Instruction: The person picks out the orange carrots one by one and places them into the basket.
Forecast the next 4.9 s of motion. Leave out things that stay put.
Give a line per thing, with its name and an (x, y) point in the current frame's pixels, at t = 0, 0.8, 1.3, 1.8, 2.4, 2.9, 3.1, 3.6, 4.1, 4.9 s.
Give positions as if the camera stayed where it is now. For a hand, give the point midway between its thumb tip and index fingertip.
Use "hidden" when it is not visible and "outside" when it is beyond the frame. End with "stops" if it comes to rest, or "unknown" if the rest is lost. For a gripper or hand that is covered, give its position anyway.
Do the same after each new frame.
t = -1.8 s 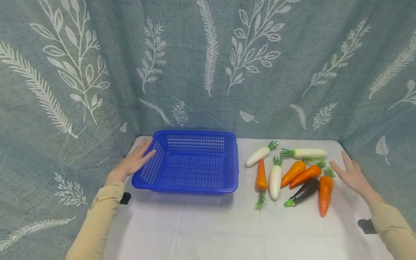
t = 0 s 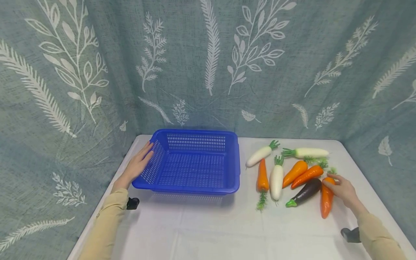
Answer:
orange carrot: (328, 196) (327, 196) (328, 194) (332, 190) (330, 183) (319, 178) (314, 177) (302, 172) (288, 169) (271, 166)
right hand: (315, 176) (317, 176) (319, 175) (323, 171) (322, 166) (311, 161) (307, 159) (296, 155) (284, 153) (268, 149)

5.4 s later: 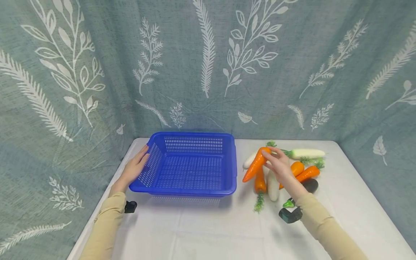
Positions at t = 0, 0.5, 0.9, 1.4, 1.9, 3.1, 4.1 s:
orange carrot: (257, 164) (245, 160) (234, 160) (224, 160) (212, 164) (200, 172) (197, 174)
right hand: (256, 148) (244, 146) (234, 145) (223, 146) (210, 150) (196, 158) (197, 163)

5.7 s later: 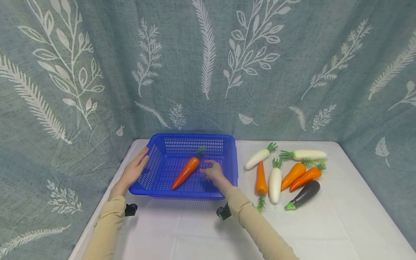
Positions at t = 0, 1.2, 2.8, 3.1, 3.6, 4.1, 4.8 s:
right hand: (195, 166) (193, 160) (210, 159) (215, 159) (226, 155) (239, 152) (251, 157)

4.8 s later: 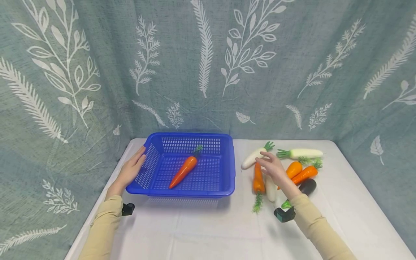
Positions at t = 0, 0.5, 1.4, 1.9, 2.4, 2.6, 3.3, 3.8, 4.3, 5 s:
orange carrot: (258, 178) (258, 178) (253, 176) (251, 176) (250, 174) (250, 174) (251, 176) (252, 176) (254, 171) (256, 157)
right hand: (249, 155) (248, 162) (241, 172) (238, 172) (237, 172) (238, 172) (238, 172) (240, 171) (242, 169) (244, 159)

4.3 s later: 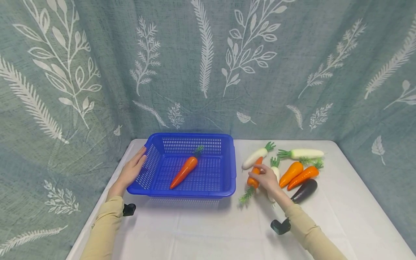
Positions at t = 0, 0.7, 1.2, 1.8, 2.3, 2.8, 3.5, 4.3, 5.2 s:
orange carrot: (255, 173) (258, 164) (256, 163) (249, 162) (239, 159) (229, 158) (218, 157) (209, 161) (201, 164)
right hand: (243, 169) (244, 159) (244, 158) (237, 156) (228, 153) (219, 153) (208, 152) (199, 156) (189, 160)

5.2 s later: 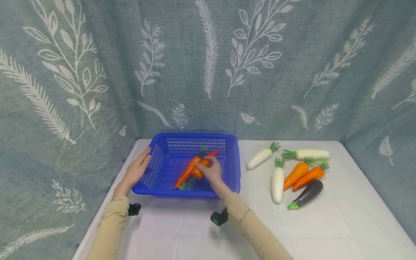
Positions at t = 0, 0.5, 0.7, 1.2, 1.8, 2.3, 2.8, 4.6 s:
orange carrot: (205, 165) (202, 167) (200, 169) (199, 170) stops
right hand: (193, 160) (190, 163) (190, 165) (188, 167) (186, 170) (185, 171) (185, 170) (187, 167)

